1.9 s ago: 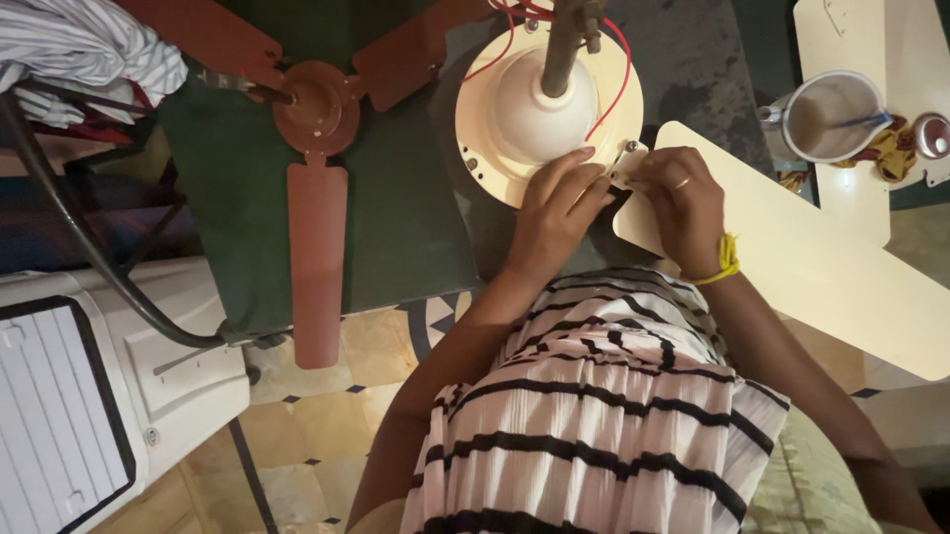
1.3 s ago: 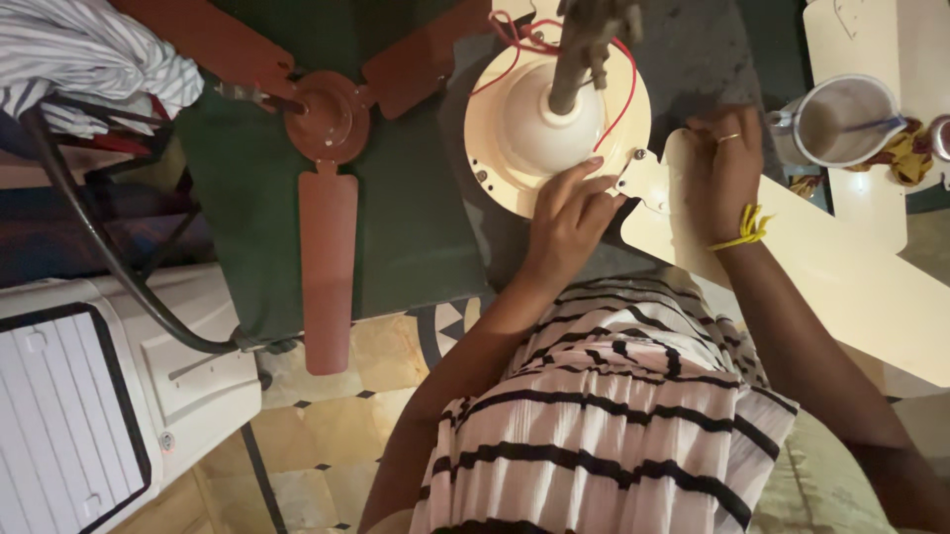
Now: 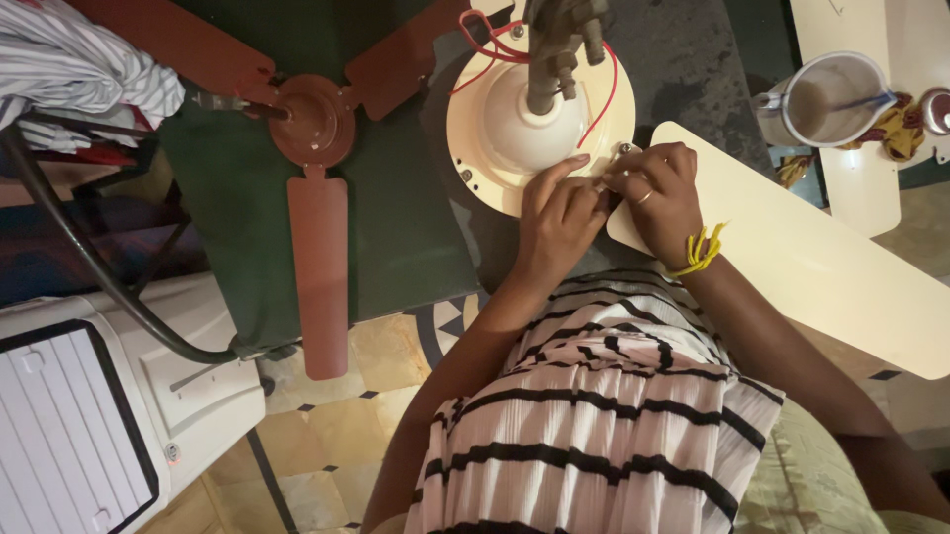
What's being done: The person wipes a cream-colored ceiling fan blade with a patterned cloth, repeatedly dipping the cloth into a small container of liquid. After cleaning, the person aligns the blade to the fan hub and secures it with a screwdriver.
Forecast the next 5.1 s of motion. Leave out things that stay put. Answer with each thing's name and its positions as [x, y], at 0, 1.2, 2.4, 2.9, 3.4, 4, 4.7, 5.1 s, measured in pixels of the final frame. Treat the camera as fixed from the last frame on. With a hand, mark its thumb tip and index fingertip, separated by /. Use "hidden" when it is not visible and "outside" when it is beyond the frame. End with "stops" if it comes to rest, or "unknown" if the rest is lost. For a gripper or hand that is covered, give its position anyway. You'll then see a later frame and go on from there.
green-handled screwdriver: hidden hidden hidden [729, 118] [729, 118] [730, 93] outside [745, 89]
small metal screw: [603, 184] hidden hidden [579, 189] stops
left hand: [598, 199]/[591, 195] [596, 199]/[590, 199] [595, 198]/[593, 189] [596, 199]/[591, 191] [740, 213]/[746, 207] [750, 226]/[761, 213] [581, 220]/[574, 213] [577, 171]/[569, 157]
right hand: [614, 192]/[608, 178] [604, 191]/[610, 177] [603, 184]/[605, 169] [647, 199]/[668, 169] [725, 190]/[712, 185] [699, 168]/[701, 144] outside outside

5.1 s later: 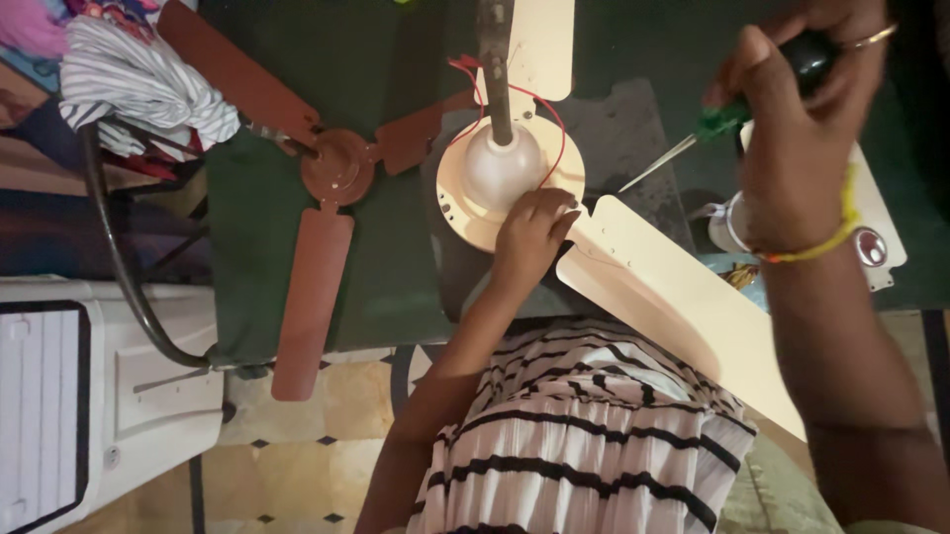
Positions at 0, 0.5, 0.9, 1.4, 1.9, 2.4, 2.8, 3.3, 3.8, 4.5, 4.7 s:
green-handled screwdriver: [721, 120] [688, 139] [678, 141] [676, 137] [674, 122] [647, 137] [677, 140] [699, 130] [678, 139] [677, 151] [757, 126]
left hand: [573, 213]/[568, 199] [599, 197]/[605, 182] [598, 198]/[600, 186] [600, 202]/[602, 189] [598, 200]/[603, 187] [599, 204]/[602, 195] [603, 206]/[601, 196] [601, 208]/[598, 194] [596, 204]/[597, 192] [600, 211]/[592, 199] [597, 212]/[592, 200]
right hand: [758, 40]/[778, 51] outside/[773, 77] outside/[756, 77] outside/[740, 70] [744, 57]/[742, 27] [664, 97]/[691, 53] [673, 72]/[730, 20] [701, 56]/[742, 14] [665, 87]/[688, 35] [639, 100]/[680, 84] [658, 162]/[688, 155]

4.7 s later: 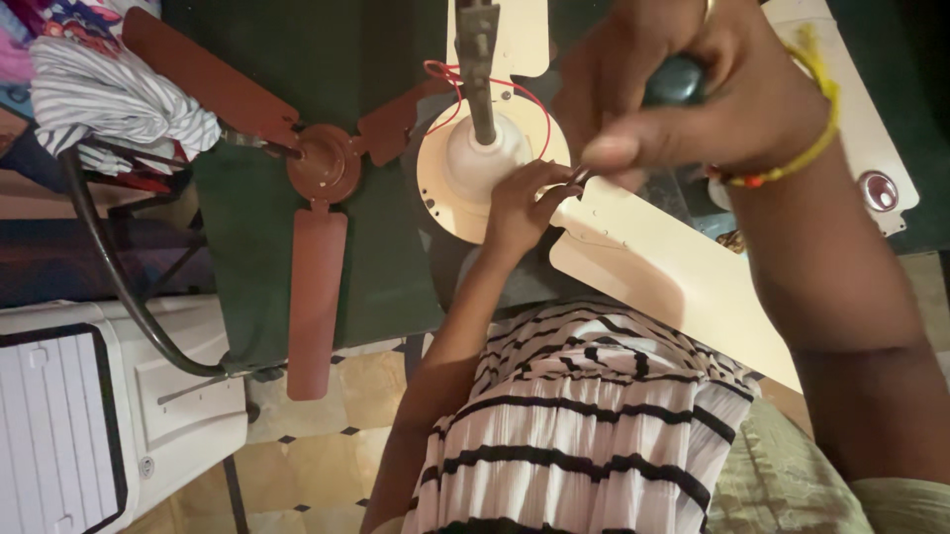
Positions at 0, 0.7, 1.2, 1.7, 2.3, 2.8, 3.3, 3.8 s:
green-handled screwdriver: [653, 98] [716, 124] [667, 164] [646, 166] [698, 137] [684, 108] [710, 149] [650, 169]
left hand: [574, 187]/[568, 176] [567, 202]/[579, 185] [574, 204]/[580, 193] [580, 206]/[587, 197] [578, 209]/[591, 196] [577, 206]/[590, 187] [582, 215]/[594, 202] [585, 211]/[592, 198]
right hand: [589, 140]/[624, 128] [644, 145]/[660, 155] [658, 115]/[661, 132] [693, 98]/[710, 84] [633, 139]/[687, 110] [655, 141]/[669, 127] [647, 146]/[668, 127] [688, 133]/[684, 145]

